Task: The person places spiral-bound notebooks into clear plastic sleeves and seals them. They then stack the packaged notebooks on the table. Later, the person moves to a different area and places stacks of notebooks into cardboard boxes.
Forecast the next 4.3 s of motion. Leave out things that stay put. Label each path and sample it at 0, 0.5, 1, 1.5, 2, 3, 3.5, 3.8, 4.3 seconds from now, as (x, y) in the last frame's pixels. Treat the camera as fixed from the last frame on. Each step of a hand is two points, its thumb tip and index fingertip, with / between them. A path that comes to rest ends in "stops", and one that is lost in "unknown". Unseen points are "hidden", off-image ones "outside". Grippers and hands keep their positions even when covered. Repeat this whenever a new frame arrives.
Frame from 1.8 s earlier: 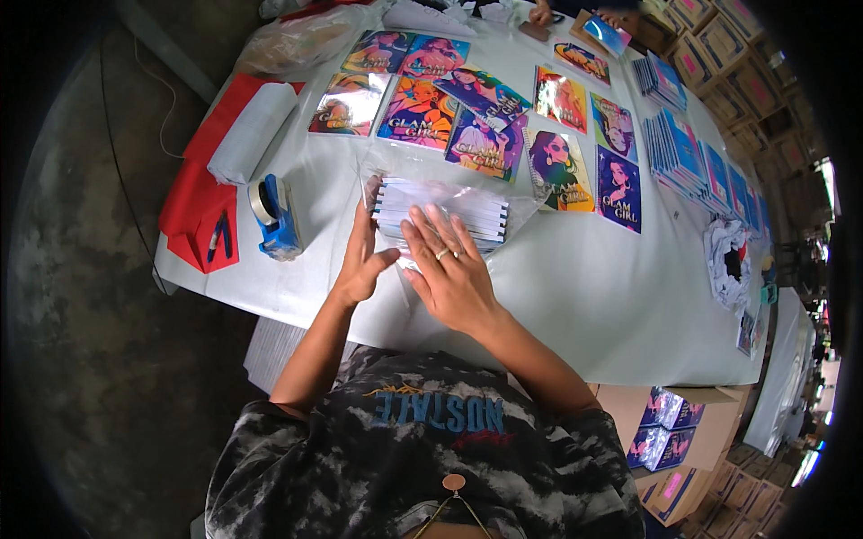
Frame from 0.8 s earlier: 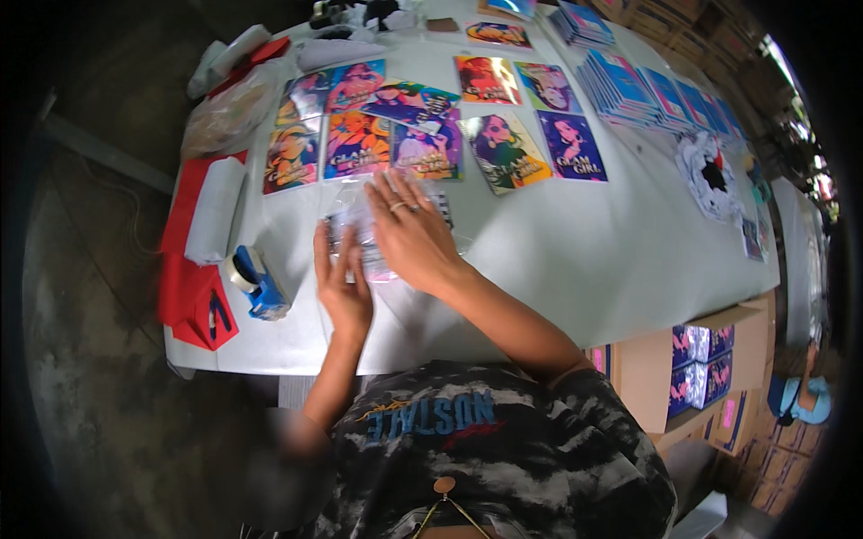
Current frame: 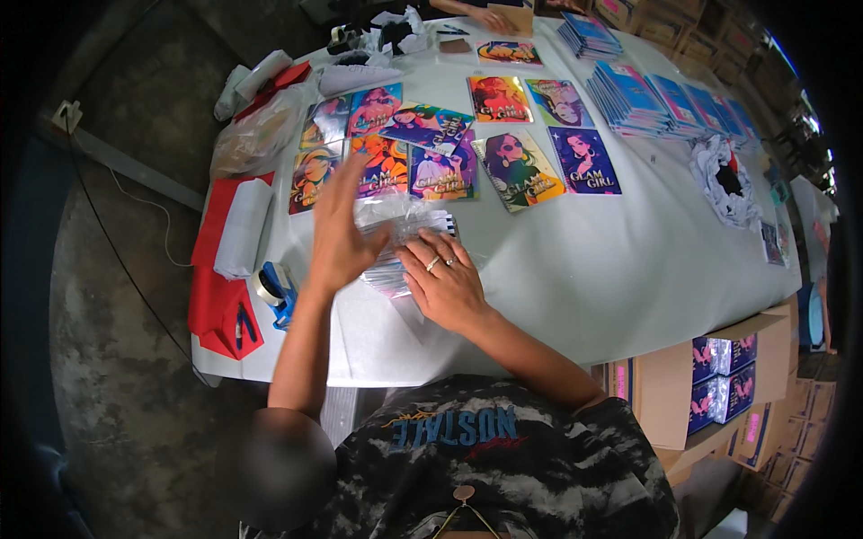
plastic-wrapped bundle of spiral notebooks: (407, 245) (400, 256) (412, 258) (409, 259) (393, 263) (403, 267) (403, 267) (402, 265) (409, 258)
left hand: (366, 209)/(361, 169) (404, 262)/(414, 251) (268, 312)/(273, 315) (268, 320)/(277, 324) (427, 305)/(428, 326) (231, 252)/(257, 215) (239, 230)/(222, 202) (364, 248)/(350, 236) (292, 267)/(275, 228)
right hand: (412, 277)/(403, 249) (425, 269)/(419, 250) (431, 270)/(426, 278) (431, 268)/(429, 277) (402, 274)/(381, 205) (471, 186)/(477, 173) (485, 276)/(522, 215) (411, 282)/(414, 274) (437, 324)/(420, 305)

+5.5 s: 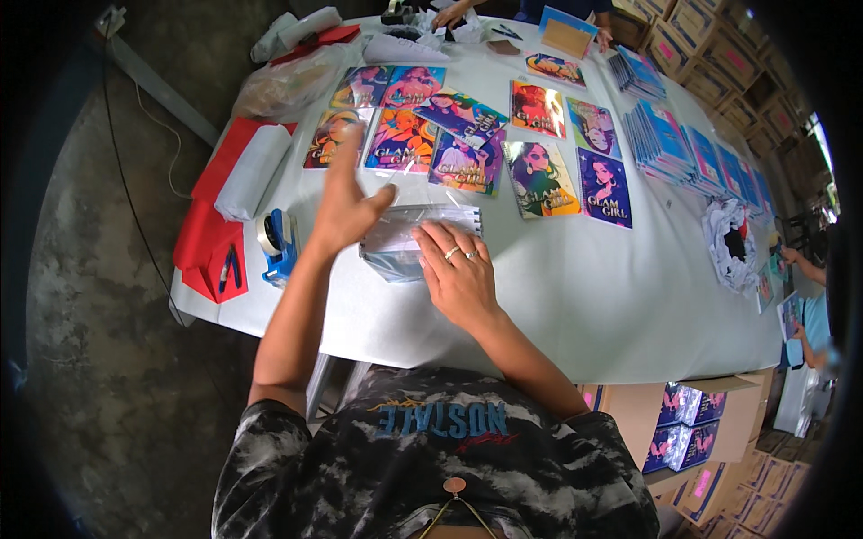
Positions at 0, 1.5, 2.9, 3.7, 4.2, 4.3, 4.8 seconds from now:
plastic-wrapped bundle of spiral notebooks: (419, 239) (421, 241) (422, 241) (410, 263) (638, 310) (664, 323) (675, 332)
left hand: (388, 179)/(374, 142) (268, 294)/(276, 295) (273, 259)/(282, 261) (375, 290)/(371, 285) (386, 292)/(382, 264) (409, 277)/(408, 249) (534, 196)/(512, 168)
right hand: (426, 262)/(419, 233) (442, 255)/(444, 260) (455, 258)/(454, 240) (401, 296)/(404, 244) (641, 353)/(665, 329) (653, 360)/(673, 339) (665, 381)/(676, 358)

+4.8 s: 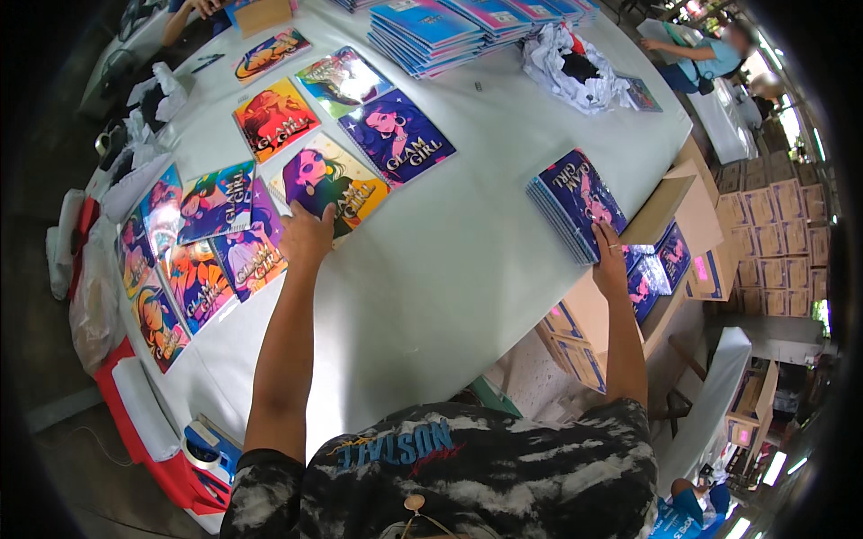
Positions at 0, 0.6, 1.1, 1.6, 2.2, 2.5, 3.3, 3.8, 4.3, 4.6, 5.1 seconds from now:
cream and yellow notebook with sunglasses girl: (328, 186) (134, 324) (308, 365) (321, 362) hidden hidden hidden hidden hidden hidden hidden
dark purple Glam Girl notebook: (396, 136) (395, 129) (328, 354) (278, 365) (278, 365) (278, 365) (278, 365) (278, 365) (278, 365) hidden hidden
orange and pink notebook with ponytail girl: (197, 283) (197, 283) (197, 283) (202, 271) (307, 380) (307, 380) hidden hidden hidden hidden hidden
teal and navy Glam Girl notebook: (216, 202) (216, 202) (216, 202) (214, 190) (264, 330) (264, 330) (264, 330) (264, 330) hidden hidden hidden
lavender Glam Girl notebook: (254, 251) (254, 251) (254, 251) (254, 251) (256, 234) (249, 220) (332, 346) (332, 346) (332, 346) hidden hidden
orange notebook with headband girl: (159, 323) (159, 323) (159, 323) (159, 323) (159, 323) (163, 328) (303, 385) (303, 385) (303, 385) (303, 385) hidden
purple and green notebook with earring girl: (135, 251) (135, 251) (135, 251) (135, 251) (135, 251) (135, 251) (135, 251) (118, 216) (175, 249) (166, 485) (207, 416)
light blue notebook with pink girl: (162, 205) (162, 205) (162, 205) (162, 205) (162, 205) (162, 205) (162, 205) (162, 205) (137, 328) (141, 426) (282, 389)
red and yellow Glam Girl notebook: (275, 119) (275, 119) (275, 119) (275, 119) (275, 119) (275, 119) (272, 110) (270, 98) (333, 140) (281, 375) (293, 360)
left hand: (334, 212)/(293, 204) (142, 366)/(128, 340) (276, 402)/(264, 396) (185, 269)/(170, 281) (201, 342)/(170, 349) (148, 322)/(139, 334) (139, 288)/(119, 293) (110, 228)/(118, 238) (163, 278)/(161, 276) (180, 482)/(169, 471) (267, 404)/(267, 392)
right hand: (601, 253)/(596, 227) (400, 158)/(410, 132) (365, 344)/(352, 322) (226, 212)/(219, 195) (252, 235)/(249, 215) (230, 232)/(228, 208) (241, 151)/(238, 137) (299, 101)/(272, 75) (367, 168)/(367, 138) (328, 342)/(304, 346) (354, 109)/(366, 84)

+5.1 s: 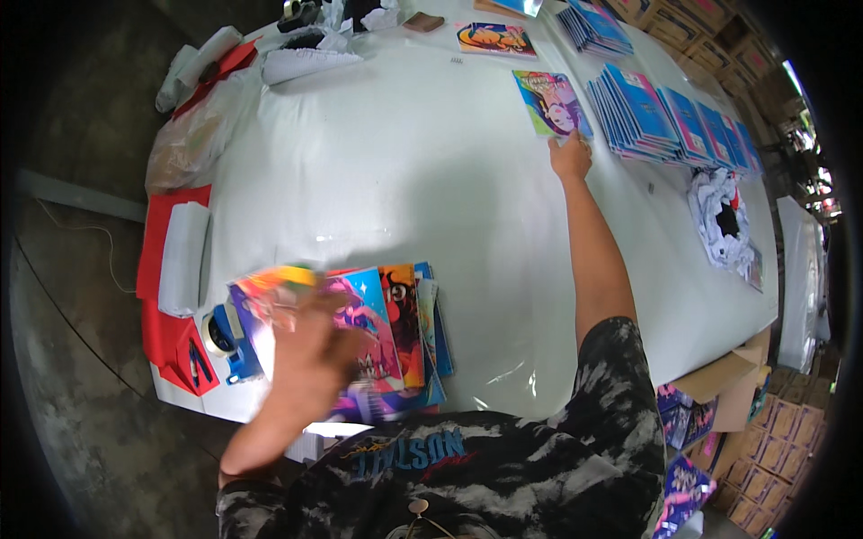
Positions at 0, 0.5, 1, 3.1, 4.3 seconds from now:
purple and green notebook with earring girl: (276, 317) (381, 338) (396, 338) hidden hidden
light blue notebook with pink girl: (361, 337) (316, 330) (325, 305) hidden hidden
red and yellow Glam Girl notebook: (402, 323) (402, 323) (388, 272) hidden hidden
lime green notebook with blue-pink back: (552, 104) (540, 102) (369, 388) (374, 456) (393, 384)
left hand: (347, 345)/(356, 335) (399, 325)/(391, 296) (366, 345)/(304, 326) (375, 436)/(336, 369) (389, 405)/(380, 368)
right hand: (551, 142)/(571, 128) (550, 134)/(561, 129) (418, 329)/(446, 300) (409, 433)/(444, 362) (417, 396)/(438, 355)

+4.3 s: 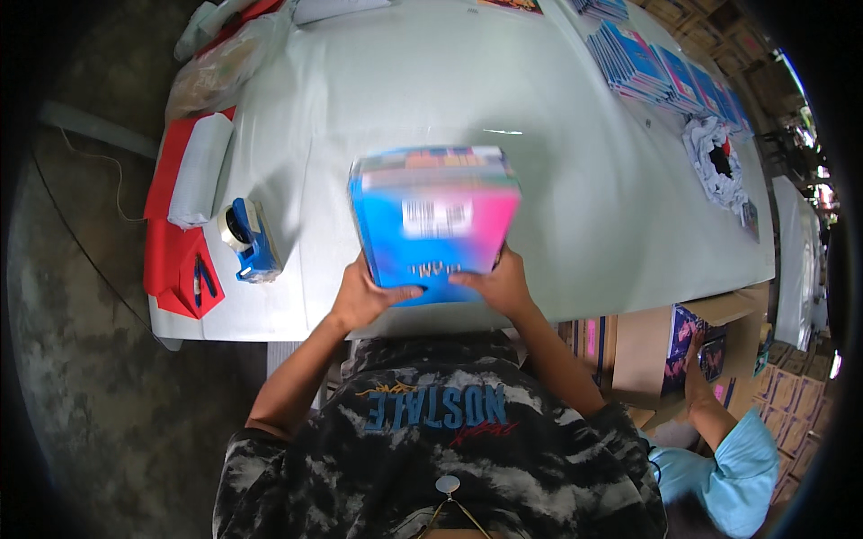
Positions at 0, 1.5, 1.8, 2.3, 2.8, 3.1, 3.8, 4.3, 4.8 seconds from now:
lime green notebook with blue-pink back: (436, 236) (422, 222) (422, 227) (416, 227) (425, 226) (425, 231) (431, 229) (424, 227) hidden
clear plastic wrapping sheet: (431, 229) (420, 231) (417, 232) (402, 227) (419, 234) (426, 238) (435, 234) (422, 229) (452, 194)
left hand: (418, 292)/(407, 257) (404, 228)/(406, 225) (412, 235)/(418, 198) (382, 79)/(368, 84) (404, 225)/(397, 186) (424, 339)/(420, 298) (227, 291)/(231, 293) (372, 214)/(347, 193) (404, 194)/(389, 152)
right hand: (449, 279)/(467, 240) (440, 225)/(437, 224) (413, 235)/(420, 234) (403, 239)/(415, 235) (404, 236)/(407, 226) (414, 241)/(424, 246) (426, 246)/(418, 166) (427, 228)/(455, 159) (492, 198)/(523, 162)

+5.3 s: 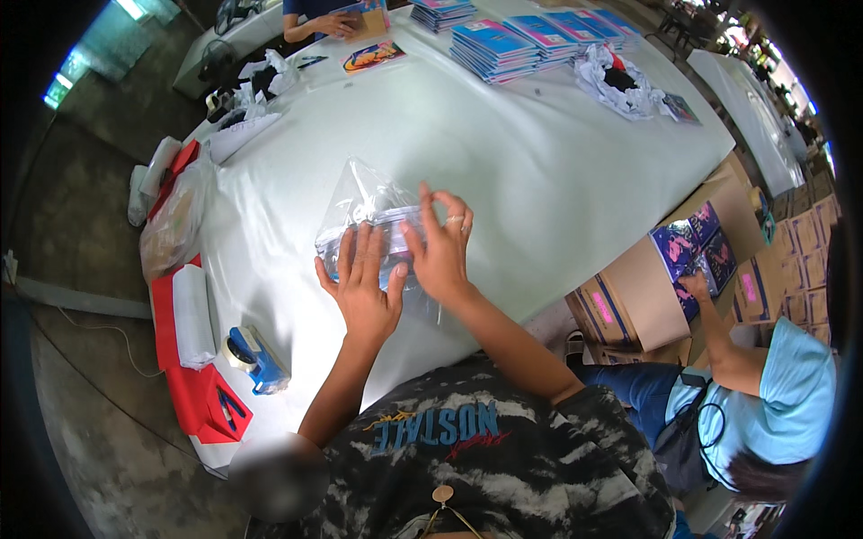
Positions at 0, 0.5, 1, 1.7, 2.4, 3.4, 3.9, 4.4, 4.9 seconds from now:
clear plastic wrapping sheet: (375, 237) (369, 244) (372, 250) (377, 257) (351, 271) (415, 267) (393, 247) (392, 230) (391, 228)
left hand: (397, 263)/(376, 230) (354, 199)/(348, 155) (345, 302)/(343, 287) (267, 405)/(272, 405) (403, 296)/(408, 311) (326, 228)/(333, 255) (186, 256)/(202, 201) (378, 269)/(369, 248) (383, 248)/(357, 209)
right hand: (403, 229)/(418, 191) (382, 271)/(360, 248) (389, 262)/(383, 258) (401, 256)/(400, 266) (362, 270)/(338, 200) (386, 225)/(398, 224) (443, 257)/(438, 236) (389, 232)/(385, 201) (404, 265)/(390, 238)

